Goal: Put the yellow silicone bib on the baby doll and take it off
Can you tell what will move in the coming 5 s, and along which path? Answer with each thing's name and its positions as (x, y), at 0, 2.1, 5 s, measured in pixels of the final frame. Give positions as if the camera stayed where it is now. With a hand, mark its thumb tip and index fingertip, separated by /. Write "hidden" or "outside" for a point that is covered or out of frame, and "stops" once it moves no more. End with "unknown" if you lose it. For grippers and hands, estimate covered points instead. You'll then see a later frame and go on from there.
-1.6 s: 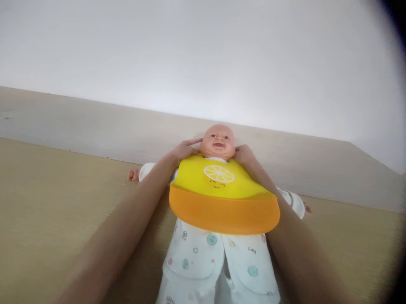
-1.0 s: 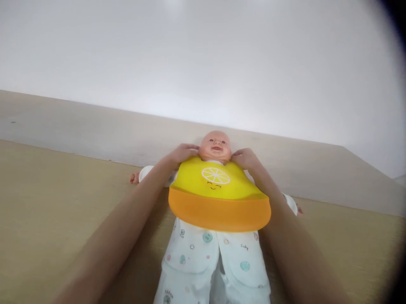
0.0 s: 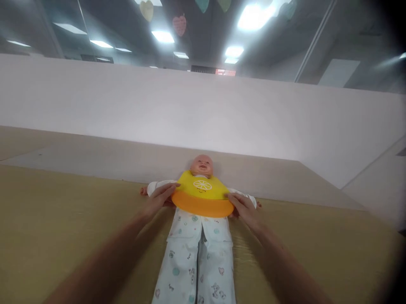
left hand: (177, 186)/(181, 186) (154, 188)/(153, 194) unknown
right hand: (228, 194)/(224, 198) (252, 196)/(255, 203) (251, 226)/(249, 227)

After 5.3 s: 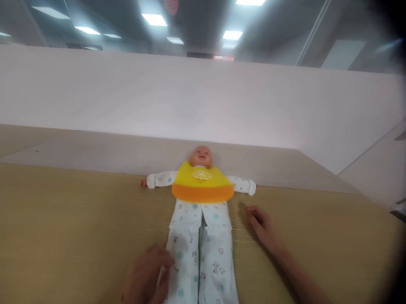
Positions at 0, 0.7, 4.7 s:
left hand: (161, 269)/(170, 256) (167, 192)/(169, 188) (149, 182)/(149, 186)
right hand: (248, 212)/(246, 213) (248, 209)/(246, 208) (255, 190)/(256, 195)

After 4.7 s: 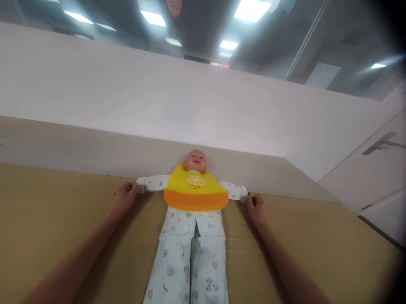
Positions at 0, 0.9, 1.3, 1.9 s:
yellow silicone bib with orange pocket: (196, 188) (196, 188) (197, 189) (200, 215)
baby doll in white patterned pajamas: (193, 218) (193, 218) (196, 219) (198, 256)
right hand: (248, 197)/(249, 203) (211, 162)/(206, 168) (213, 159)/(204, 165) (219, 169)/(210, 172)

